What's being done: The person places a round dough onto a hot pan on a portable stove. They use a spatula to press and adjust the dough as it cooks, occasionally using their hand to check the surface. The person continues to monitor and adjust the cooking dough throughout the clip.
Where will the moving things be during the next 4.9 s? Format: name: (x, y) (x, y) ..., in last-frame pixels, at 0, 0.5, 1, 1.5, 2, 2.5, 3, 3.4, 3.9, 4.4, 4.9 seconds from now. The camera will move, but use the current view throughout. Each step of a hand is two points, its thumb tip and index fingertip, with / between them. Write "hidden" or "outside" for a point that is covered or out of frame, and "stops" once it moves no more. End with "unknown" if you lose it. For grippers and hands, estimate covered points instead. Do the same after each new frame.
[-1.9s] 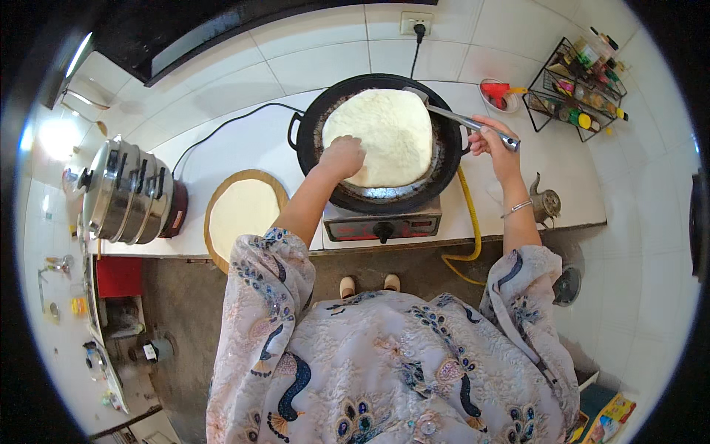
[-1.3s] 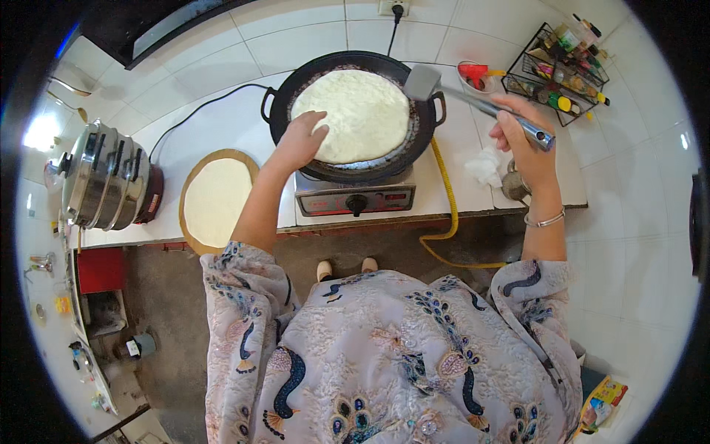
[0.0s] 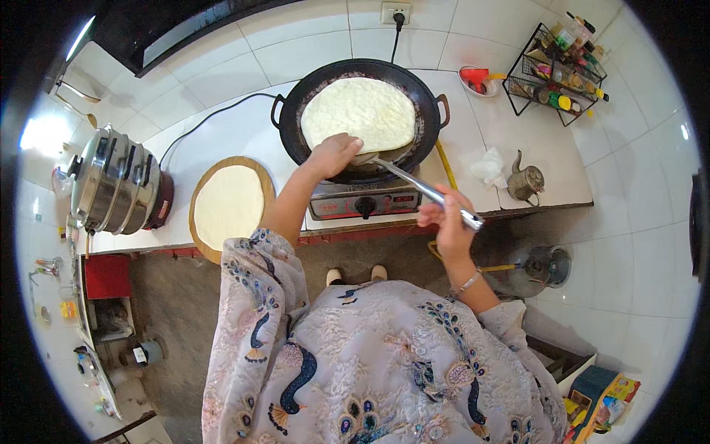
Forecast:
long metal spatula: (413, 180) (451, 146) (447, 101) (465, 143) (402, 185) (411, 187) (381, 200) (400, 187) (391, 194) (373, 194) (368, 163)
round bubbly flatbread dough: (358, 115) (365, 125) (360, 123) (355, 124) (355, 122) (351, 117) (340, 126) (335, 127) (327, 128) (316, 128) (343, 122)
left hand: (361, 141)/(356, 142) (372, 140)/(363, 138) (372, 149)/(363, 148) (340, 146)/(334, 143) (333, 137)/(333, 130) (365, 150)/(356, 153) (316, 160)/(320, 150) (254, 210)/(265, 208) (238, 209)/(251, 207) (236, 208)/(249, 205) (235, 218)/(247, 214)
right hand: (452, 197)/(440, 187) (471, 157)/(466, 148) (467, 123)/(464, 111) (496, 145)/(492, 144) (443, 193)/(436, 191) (451, 207)/(441, 200) (404, 223)/(406, 210) (411, 212)/(416, 196) (407, 227)/(412, 209) (402, 219)/(401, 206) (413, 185)/(405, 176)

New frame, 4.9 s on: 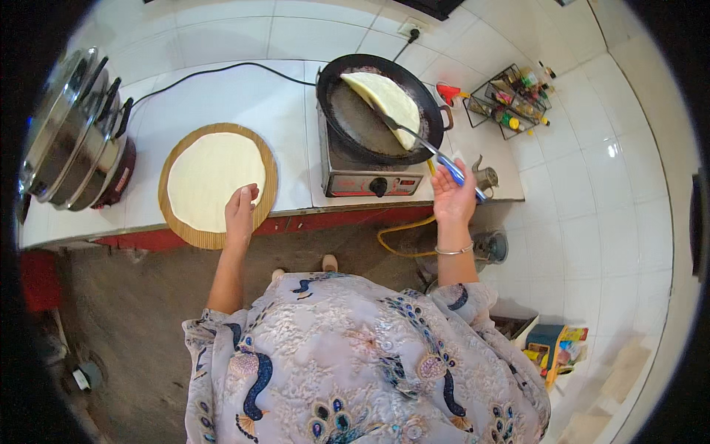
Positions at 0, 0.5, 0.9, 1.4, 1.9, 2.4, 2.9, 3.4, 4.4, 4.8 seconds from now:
long metal spatula: (426, 144) (428, 134) (458, 118) (479, 139) (470, 150) (479, 146) (485, 145) (489, 152) (492, 170) (481, 161)
round bubbly flatbread dough: (389, 104) (388, 107) (379, 116) stops
left hand: (246, 188)/(256, 186) (231, 200)/(242, 196) (229, 177)/(238, 172) (358, 175)/(358, 182) (367, 189)/(380, 202) (369, 193)/(379, 204) (368, 191)/(378, 201) (366, 192)/(376, 199) (377, 210)/(390, 218) (376, 218)/(384, 225)
right hand: (469, 167)/(456, 159) (482, 162)/(468, 154) (518, 180)/(503, 165) (517, 188)/(505, 173) (509, 190)/(497, 177) (517, 187)/(505, 174) (518, 189)/(507, 175) (521, 198)/(511, 183) (525, 208)/(515, 195) (516, 198)/(507, 183)

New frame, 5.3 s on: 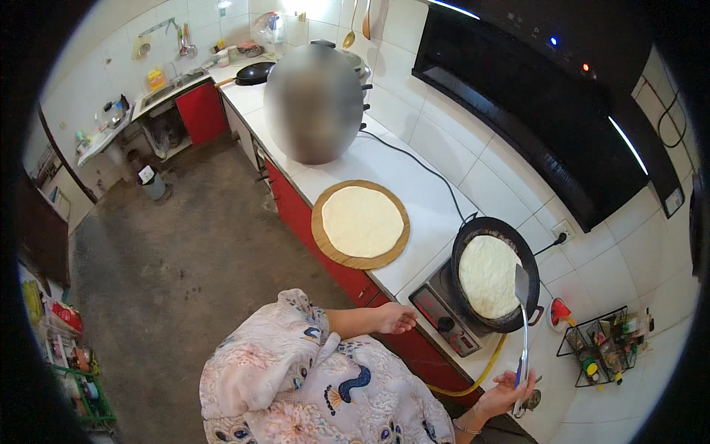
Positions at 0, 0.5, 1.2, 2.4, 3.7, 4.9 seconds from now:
long metal spatula: (526, 333) (512, 339) (500, 321) (561, 345) (553, 356) (557, 357)
left hand: (412, 311)/(415, 319) (403, 295)/(408, 302) (385, 269)/(392, 276) (458, 271)/(460, 276) (476, 297)/(477, 303) (462, 288)/(464, 292)
right hand: (528, 385)/(533, 370) (504, 394)/(515, 380) (496, 386)/(499, 373) (558, 384)/(559, 372) (549, 393)/(550, 382) (552, 395)/(554, 384)

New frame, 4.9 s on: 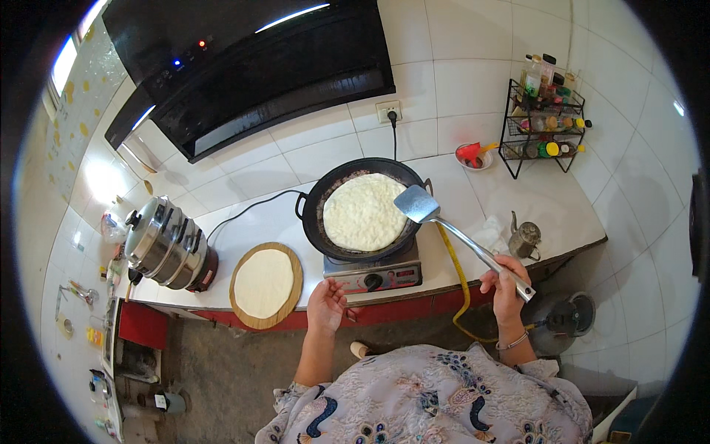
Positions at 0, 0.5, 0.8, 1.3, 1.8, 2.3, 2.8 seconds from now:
long metal spatula: (464, 238) (457, 235) (451, 236) (452, 240) (450, 221) (441, 234) (452, 226)
left hand: (324, 281)/(330, 281) (318, 286)/(324, 285) (315, 288)/(323, 287) (320, 290)/(327, 290) (320, 288)/(327, 287) (356, 288)/(363, 293) (366, 286)/(377, 292)
right hand: (505, 271)/(498, 257) (501, 267)/(492, 256) (498, 270)/(491, 258) (501, 276)/(494, 262) (506, 268)/(495, 252) (493, 265)/(482, 251) (502, 265)/(494, 249)

